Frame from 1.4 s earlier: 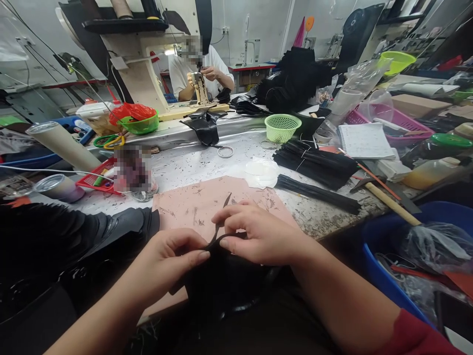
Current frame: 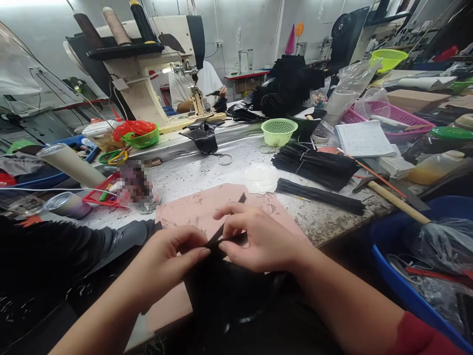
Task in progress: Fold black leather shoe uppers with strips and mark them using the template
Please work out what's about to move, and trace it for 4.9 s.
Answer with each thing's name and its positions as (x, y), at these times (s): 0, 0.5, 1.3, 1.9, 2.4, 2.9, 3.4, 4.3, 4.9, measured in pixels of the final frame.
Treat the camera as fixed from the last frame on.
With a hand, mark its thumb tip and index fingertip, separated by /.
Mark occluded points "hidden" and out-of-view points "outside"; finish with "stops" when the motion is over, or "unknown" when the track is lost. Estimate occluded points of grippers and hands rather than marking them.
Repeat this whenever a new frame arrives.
black leather shoe upper: (224, 289) (224, 288) (215, 285) (207, 280) (202, 271) (204, 264) (206, 262) (215, 269) (212, 271)
black binding strip: (217, 238) (217, 236) (218, 233) (213, 230) (213, 224) (211, 225) (214, 220) (212, 232) (212, 230)
left hand: (207, 250)/(206, 258) (212, 247)/(216, 253) (215, 240)/(213, 244) (210, 238)/(213, 239) (210, 231)/(208, 236) (207, 233)/(216, 232) (210, 230)/(215, 234) (210, 238)/(214, 238) (212, 237)/(210, 239)
right hand: (221, 248)/(226, 253) (219, 243)/(219, 249) (226, 240)/(228, 243) (218, 230)/(230, 231) (223, 230)/(233, 230) (222, 224)/(222, 228) (227, 221)/(230, 223) (222, 230)/(210, 232) (224, 227)/(213, 231)

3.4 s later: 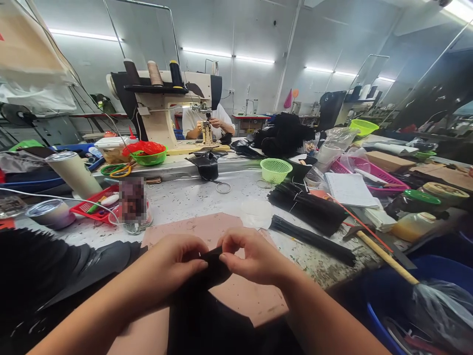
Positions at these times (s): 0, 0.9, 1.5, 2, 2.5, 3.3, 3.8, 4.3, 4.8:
black leather shoe upper: (198, 304) (206, 313) (202, 316) (203, 314) (203, 315) (205, 316) (203, 321) (204, 324) (211, 324)
black binding strip: (213, 254) (208, 268) (209, 266) (210, 264) (213, 264) (217, 262) (215, 265) (215, 270) (214, 287)
left hand: (208, 265)/(211, 270) (207, 275)/(209, 275) (208, 273)/(204, 275) (208, 270)/(202, 271) (211, 267)/(209, 276) (209, 267)/(208, 275) (209, 275)/(207, 284) (208, 276)/(208, 288) (194, 300)/(207, 282)
right hand: (225, 257)/(228, 261) (219, 267)/(207, 267) (221, 263)/(210, 267) (222, 267)/(209, 267) (222, 268)/(210, 267) (220, 270)/(217, 267) (224, 269)/(218, 268) (220, 275)/(214, 278) (234, 282)/(222, 288)

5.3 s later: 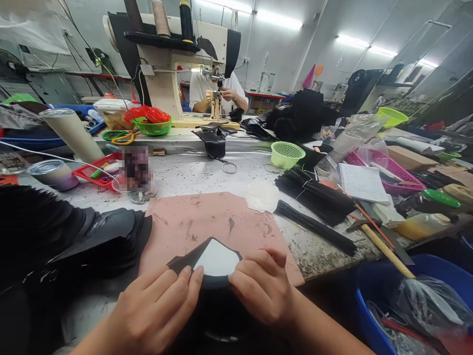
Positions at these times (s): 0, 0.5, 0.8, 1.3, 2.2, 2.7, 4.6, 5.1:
black leather shoe upper: (214, 296) (218, 298) (217, 297) (196, 299) (189, 295) (185, 286) hidden hidden
black binding strip: (216, 281) (221, 283) (220, 281) (209, 251) (191, 239) (186, 230) hidden hidden
left hand: (187, 296)/(204, 279) (210, 297)/(219, 287) (205, 298)/(219, 284) (192, 255)/(194, 262) (183, 243)/(183, 246) (180, 232)/(185, 232) unknown
right hand: (240, 278)/(232, 281) (233, 278)/(233, 288) (232, 278)/(225, 284) (224, 255)/(223, 255) (211, 240)/(202, 244) (207, 230)/(205, 239) (233, 231)/(223, 220) (256, 192)/(256, 191)

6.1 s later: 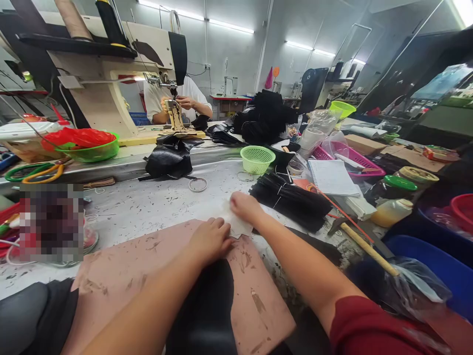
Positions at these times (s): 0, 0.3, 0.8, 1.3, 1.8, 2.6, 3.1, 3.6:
white fan-shaped patch: (238, 221) (260, 209) (221, 291) (224, 287) (222, 290) (219, 278) stops
left hand: (232, 240)/(230, 235) (231, 228)/(229, 236) (212, 285)/(201, 275) (211, 280)/(211, 279) (211, 280)/(209, 271) (202, 274)/(196, 280) stops
right hand: (228, 198)/(229, 197) (267, 202)/(263, 204) (235, 281)/(225, 256) (240, 268)/(231, 260) (230, 279)/(234, 273) (234, 265)/(233, 265) (236, 267)/(235, 267) (237, 269)/(233, 265)

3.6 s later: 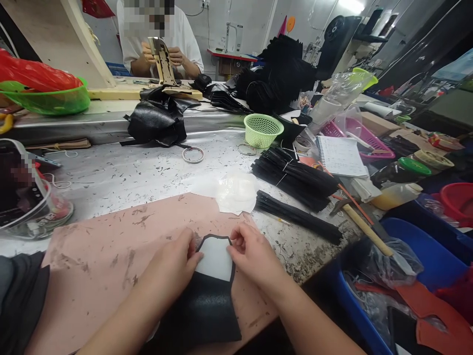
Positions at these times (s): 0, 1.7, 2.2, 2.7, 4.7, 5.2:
black leather shoe upper: (201, 309) (140, 294) (125, 301) (108, 308) stops
white fan-shaped patch: (214, 258) (139, 211) stops
white fan-shaped patch: hidden hidden hidden (233, 193) outside outside
left hand: (196, 251)/(191, 256) (140, 306)/(128, 265) unknown
right hand: (234, 247)/(230, 243) (196, 297)/(190, 296) (180, 292)/(171, 292) (247, 195)/(247, 196) outside outside/(105, 350)

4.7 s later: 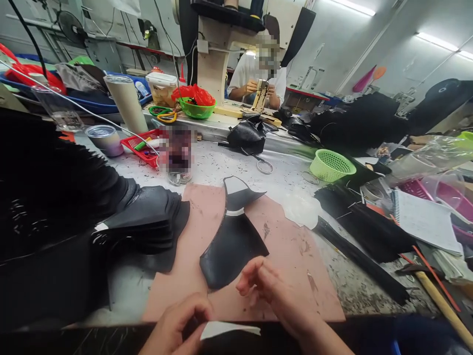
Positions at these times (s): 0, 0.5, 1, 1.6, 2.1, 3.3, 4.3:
white fan-shaped patch: (228, 329) (225, 267) (217, 270) (219, 267) (219, 265) (218, 214) (218, 214)
pair of black binding strips: hidden hidden hidden hidden hidden (338, 226) outside
left hand: (220, 319)/(213, 329) (198, 296)/(209, 290) (200, 298)/(211, 288) (200, 297)/(211, 286) (206, 292)/(209, 285) unknown
right hand: (251, 280)/(242, 278) (225, 283)/(225, 248) (226, 266)/(215, 259) (228, 262)/(218, 255) (228, 258)/(219, 254) (341, 226)/(343, 228) outside

